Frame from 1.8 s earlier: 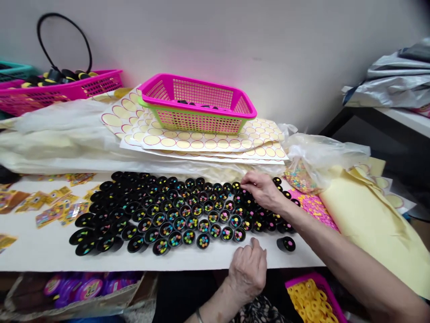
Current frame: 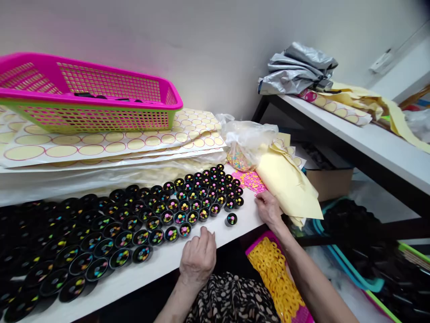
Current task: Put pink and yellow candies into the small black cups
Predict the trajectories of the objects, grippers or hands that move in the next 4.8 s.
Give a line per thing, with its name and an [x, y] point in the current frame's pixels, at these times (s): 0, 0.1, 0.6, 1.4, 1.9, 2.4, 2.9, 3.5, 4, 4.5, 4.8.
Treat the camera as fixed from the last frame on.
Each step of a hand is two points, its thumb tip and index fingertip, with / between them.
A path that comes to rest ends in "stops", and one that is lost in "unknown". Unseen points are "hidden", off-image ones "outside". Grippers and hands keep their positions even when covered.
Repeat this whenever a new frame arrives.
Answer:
pinch of small candies: hidden hidden hidden [247, 194] [159, 200] [161, 202] [160, 195] [159, 197] hidden hidden hidden
left hand: [212, 239]/[211, 234] [212, 238]/[212, 233] [213, 240]/[212, 234] [213, 244]/[209, 240] [212, 247]/[208, 242] [212, 247]/[208, 241] [211, 245]/[208, 241] [210, 242]/[208, 238] [212, 237]/[212, 233] [212, 247]/[209, 244] [211, 248]/[209, 244]
right hand: [258, 200]/[255, 200] [259, 199]/[257, 199] [253, 198]/[251, 201] [244, 194]/[244, 195] [160, 200]/[160, 203] [161, 201]/[162, 204] [161, 197]/[161, 199] [157, 198]/[163, 196] [255, 191]/[253, 194] [252, 204]/[252, 205] [254, 203]/[253, 205]

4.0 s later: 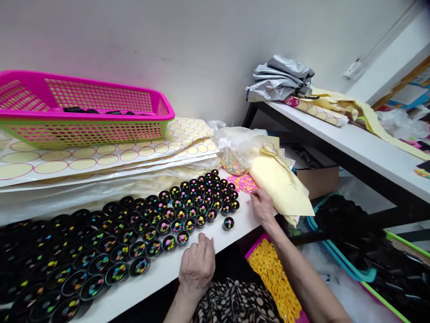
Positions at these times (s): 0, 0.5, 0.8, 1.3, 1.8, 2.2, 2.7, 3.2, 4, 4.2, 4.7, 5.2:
left hand: [209, 244]/[209, 240] [210, 254]/[207, 251] stops
right hand: [249, 194]/[247, 197] [247, 207]/[247, 208] [249, 206]/[249, 208] [143, 218]/[144, 223] [140, 218]/[142, 223] [142, 218]/[146, 222] [193, 186]/[192, 187] [256, 201]/[255, 202] [255, 201]/[253, 204] [249, 204]/[251, 208] [248, 206]/[248, 207] [186, 215]/[187, 218]

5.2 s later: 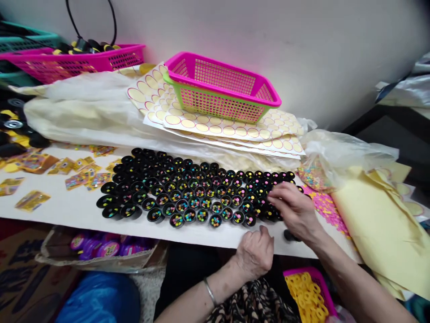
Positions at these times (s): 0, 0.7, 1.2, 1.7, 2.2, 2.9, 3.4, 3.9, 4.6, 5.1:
pinch of small candies: [268, 197] [231, 190] hidden hidden hidden hidden hidden hidden hidden hidden
pinch of small candies: hidden hidden hidden hidden hidden hidden [330, 220] [226, 189] [219, 190] [233, 182]
right hand: [274, 199]/[271, 201] [232, 189]/[234, 195] [332, 203]/[330, 202] [336, 221]/[329, 220] [331, 220]/[327, 223] [337, 221]/[333, 226] [330, 219]/[327, 219] [229, 189]/[227, 194] [224, 188]/[223, 194] [235, 185]/[236, 187]

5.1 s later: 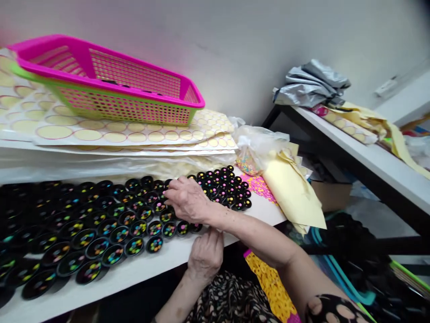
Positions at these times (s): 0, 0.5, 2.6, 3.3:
left hand: [219, 240]/[220, 233] [221, 237]/[221, 232] [220, 249]/[224, 235] [222, 237]/[221, 233]
right hand: [167, 202]/[171, 203] [266, 198]/[263, 198] [164, 220]/[166, 226] [265, 201]/[262, 201]

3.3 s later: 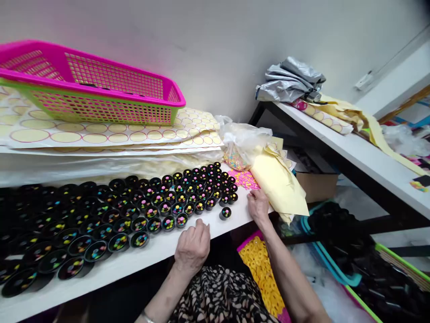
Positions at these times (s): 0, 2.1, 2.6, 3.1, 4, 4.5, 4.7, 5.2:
right hand: [250, 195]/[248, 195] [150, 233]/[144, 238] [147, 236]/[137, 239] [191, 203]/[187, 202] [263, 200]/[260, 200] [259, 198]/[257, 202] [261, 198]/[258, 202] [254, 202]/[255, 207]

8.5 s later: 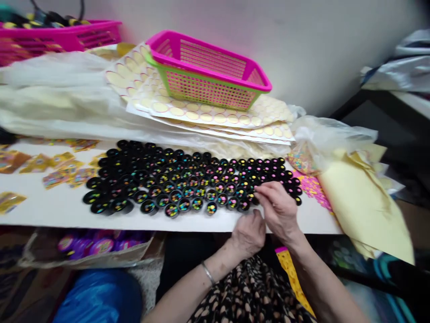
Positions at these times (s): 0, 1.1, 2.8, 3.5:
right hand: [260, 195]/[256, 191] [313, 198]/[308, 198] [314, 200]/[311, 205] [216, 196]/[215, 200]

